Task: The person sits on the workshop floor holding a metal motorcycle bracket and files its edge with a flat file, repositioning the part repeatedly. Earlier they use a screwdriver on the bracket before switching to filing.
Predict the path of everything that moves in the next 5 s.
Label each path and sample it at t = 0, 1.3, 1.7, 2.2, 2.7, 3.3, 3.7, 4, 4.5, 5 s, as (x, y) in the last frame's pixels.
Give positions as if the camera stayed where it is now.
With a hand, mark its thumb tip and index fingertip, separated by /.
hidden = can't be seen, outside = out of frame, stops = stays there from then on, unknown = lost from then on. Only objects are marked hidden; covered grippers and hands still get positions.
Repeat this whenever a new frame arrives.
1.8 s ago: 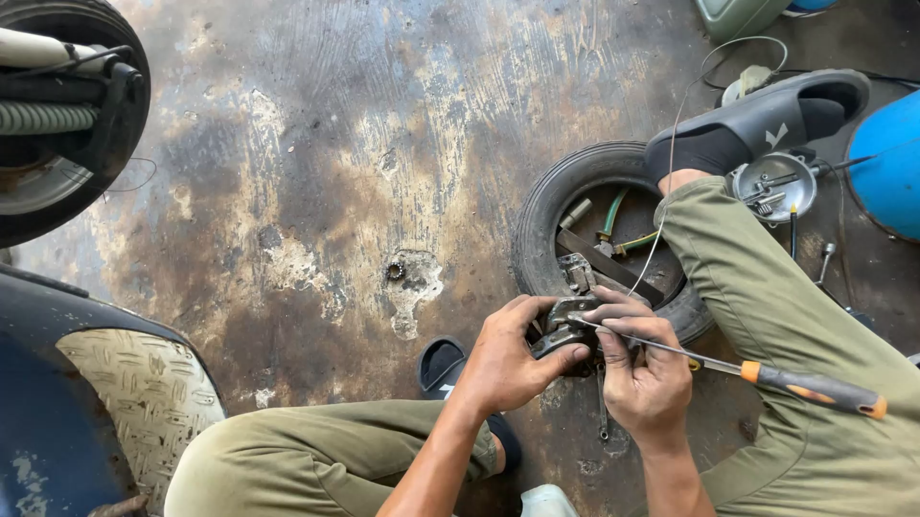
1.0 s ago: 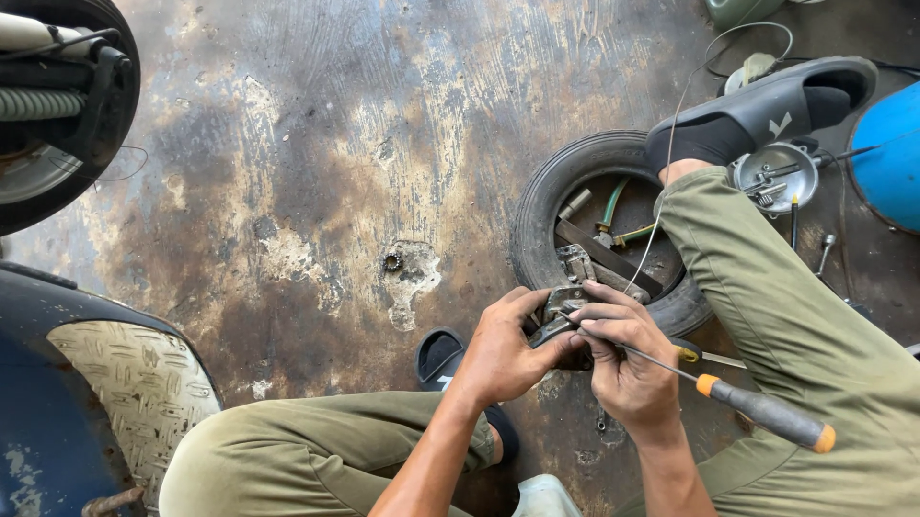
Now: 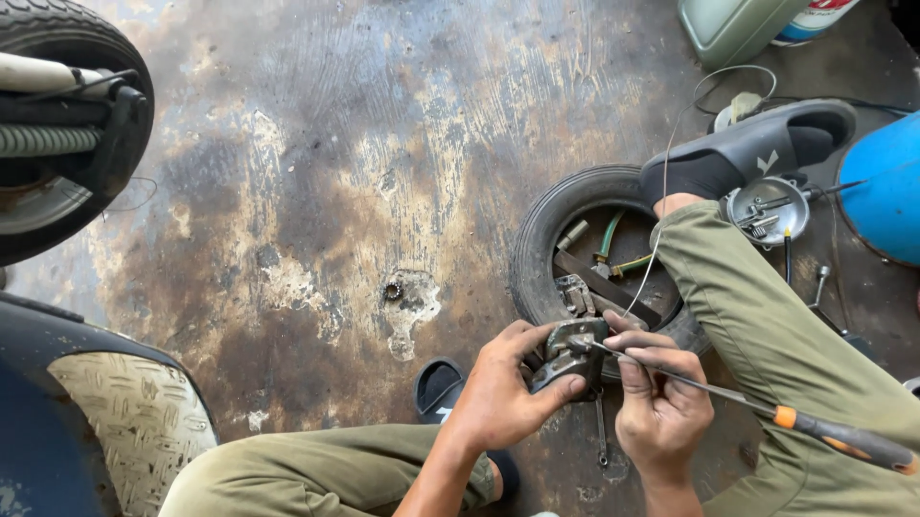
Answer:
silver metal pedal bracket with attached cable: (572, 353) (537, 347) (543, 355) (526, 349) (524, 352) (530, 363) (536, 364) stops
screwdriver with grey and orange handle: (770, 412) (688, 449) (625, 438) (629, 433) (629, 445) (631, 445) (640, 443) (644, 443) (645, 446) (641, 451)
left hand: (575, 385)/(566, 332) (551, 383)/(566, 341) (547, 387)/(565, 348) (444, 317)/(441, 288) (429, 322)/(488, 305) (445, 324)/(474, 311) (448, 352)/(479, 332) (457, 362)/(483, 340) (459, 370)/(485, 351) (455, 365)/(480, 348)
right hand: (616, 361)/(634, 359) (642, 356)/(622, 344) (597, 369)/(586, 349) (606, 358)/(600, 352) (607, 365)/(601, 355) (608, 364)/(605, 352) (620, 357)/(615, 347) (626, 357)/(619, 346) (624, 363)/(618, 352) (624, 366)/(619, 354)

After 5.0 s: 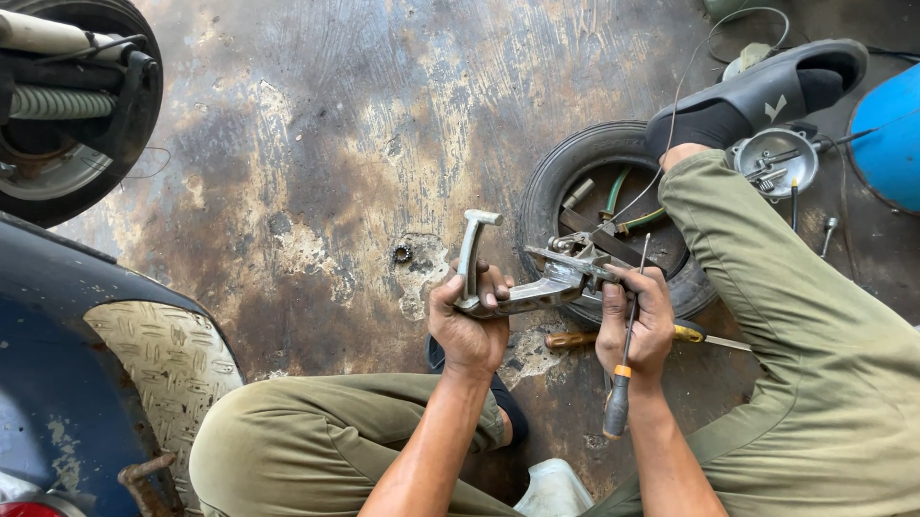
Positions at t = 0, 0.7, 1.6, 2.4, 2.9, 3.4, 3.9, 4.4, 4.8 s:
silver metal pedal bracket with attached cable: (532, 286) (525, 286) (504, 275) (497, 275) (490, 274) (481, 272) (475, 270) (479, 270) (488, 270)
screwdriver with grey and orange handle: (625, 353) (594, 356) (628, 381) (672, 355) (663, 360) (658, 366) (693, 345) (701, 296) (697, 294)
left hand: (457, 285)/(480, 270) (436, 267)/(461, 263) (494, 265)/(491, 271) (484, 259)/(488, 267) (481, 259)/(484, 267) (492, 262)/(486, 268) (501, 262)/(485, 266) (503, 262)/(492, 262) (512, 265)/(504, 265)
right hand: (611, 280)/(606, 271) (588, 278)/(587, 271) (595, 298)/(570, 271) (587, 285)/(583, 281) (560, 303)/(564, 300) (554, 301)/(557, 302) (564, 292)/(566, 297) (566, 290)/(580, 288) (566, 291)/(582, 297)

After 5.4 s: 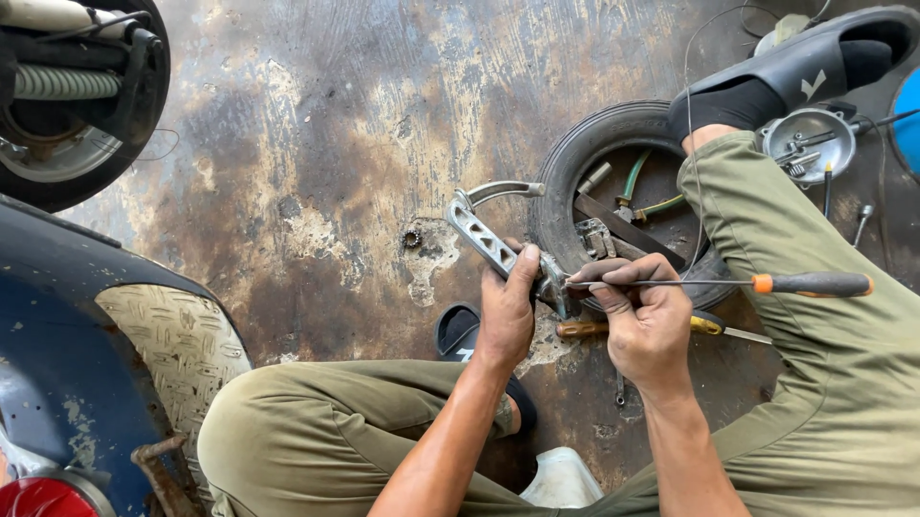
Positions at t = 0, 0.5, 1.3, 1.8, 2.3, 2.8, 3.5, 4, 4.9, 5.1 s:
screwdriver with grey and orange handle: (739, 283) (737, 285) (755, 316) (699, 380) (668, 401) (665, 416) (655, 424) (653, 424) (670, 413) (673, 419)
left hand: (533, 251)/(523, 249) (534, 253)/(528, 251) (532, 247)/(537, 248) (521, 245)/(531, 255) (524, 246)/(534, 264) (530, 250)/(538, 271) (532, 249)/(537, 266) stops
right hand: (595, 278)/(612, 286) (594, 282)/(611, 290) (603, 304)/(621, 294) (569, 308)/(581, 304) (566, 305)/(583, 309) (570, 316)/(590, 329) (569, 316)/(590, 337) (565, 316)/(590, 341) (574, 311)/(594, 325) (572, 319)/(595, 333)

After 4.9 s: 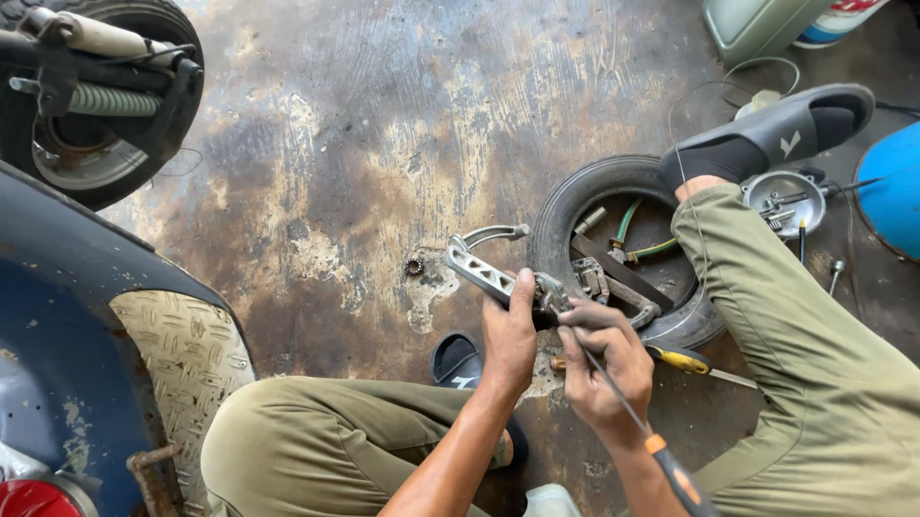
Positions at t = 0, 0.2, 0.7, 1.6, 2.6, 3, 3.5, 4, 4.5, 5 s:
right hand: (560, 335)/(578, 349) (558, 343)/(579, 356) (559, 341)/(577, 351) (565, 339)/(583, 348) (566, 330)/(575, 330) (567, 331)/(574, 323) (558, 333)/(573, 340) (563, 328)/(577, 336) (567, 332)/(580, 343) (567, 332)/(580, 345)

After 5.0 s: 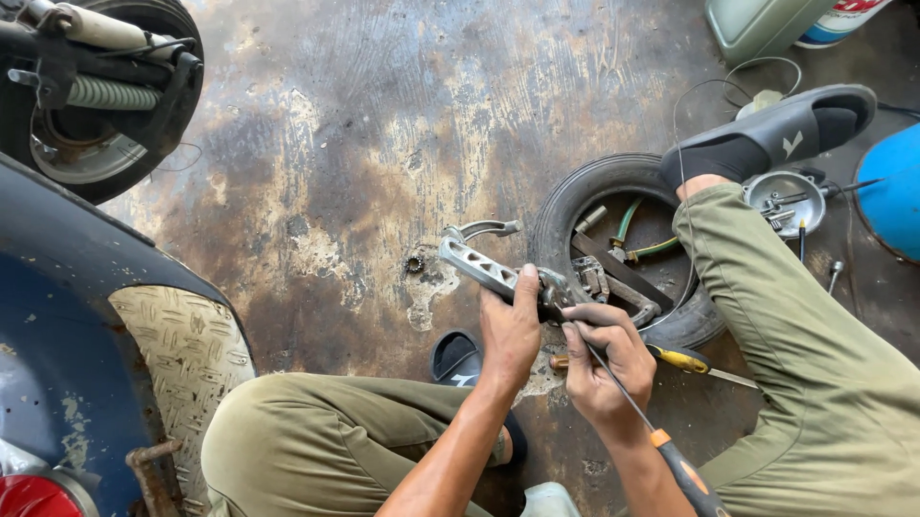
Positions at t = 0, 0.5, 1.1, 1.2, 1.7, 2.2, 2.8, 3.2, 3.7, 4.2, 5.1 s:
silver metal pedal bracket with attached cable: (503, 277) (502, 278) (496, 267) (501, 263) (503, 274) (522, 279) (526, 275) (528, 275) (533, 272) (532, 274) (529, 278)
screwdriver with grey and orange handle: (651, 427) (650, 427) (665, 389) (658, 378) (715, 408) (690, 403) (680, 404) (682, 395) (690, 397) (682, 402) (678, 403)
left hand: (528, 274)/(523, 282) (526, 273)/(527, 286) (514, 258)/(529, 270) (518, 253)/(531, 267) (521, 265)/(516, 271) (548, 277)/(526, 279) (561, 278)/(526, 275) (568, 282)/(527, 279) (573, 286)/(529, 287) (569, 287)/(527, 284) (561, 286)/(530, 287)
right hand: (567, 330)/(580, 342) (563, 329)/(582, 343) (625, 332)/(631, 331) (620, 330)/(628, 336) (605, 332)/(618, 333) (588, 329)/(595, 319) (585, 315)/(592, 328) (585, 316)/(592, 328) (591, 313)/(599, 329) (584, 319)/(591, 334) (582, 317)/(593, 337)

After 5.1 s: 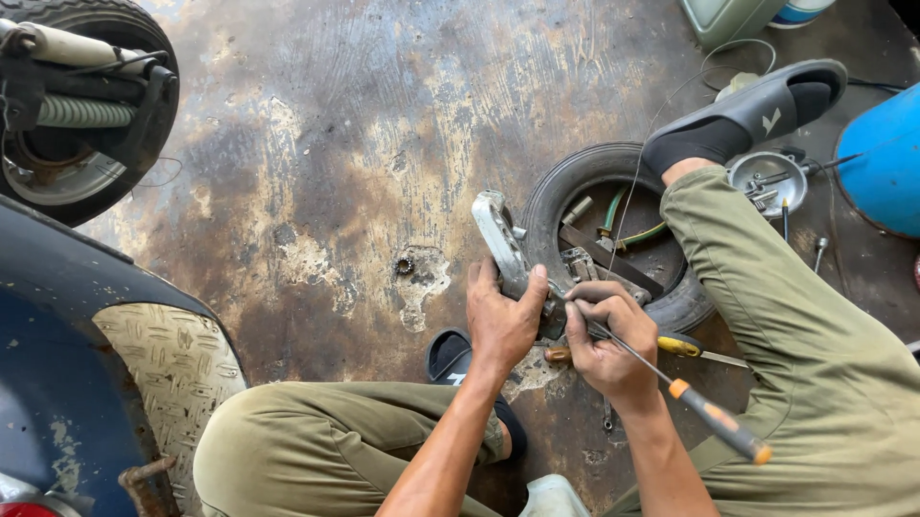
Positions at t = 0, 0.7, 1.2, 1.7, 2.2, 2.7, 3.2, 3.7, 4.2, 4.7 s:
screwdriver with grey and orange handle: (667, 379) (669, 394) (660, 402) (649, 406) (649, 407) (649, 406) (649, 404) (646, 406) (683, 401) (681, 405)
left hand: (547, 273)/(518, 275) (549, 275)/(521, 278) (549, 277)/(520, 276) (548, 273)/(517, 274) (546, 275)/(518, 274) (545, 273)/(517, 271) (544, 274)/(515, 276) (545, 275)/(517, 274) (535, 251)/(516, 254) (523, 254)/(511, 252)
right hand: (569, 300)/(580, 320) (571, 310)/(582, 328) (571, 314)/(582, 329) (569, 311)/(576, 323) (567, 308)/(575, 323) (568, 310)/(576, 327) (567, 306)/(575, 323) (566, 307)/(575, 324) (610, 303)/(626, 313) (604, 317)/(621, 319)

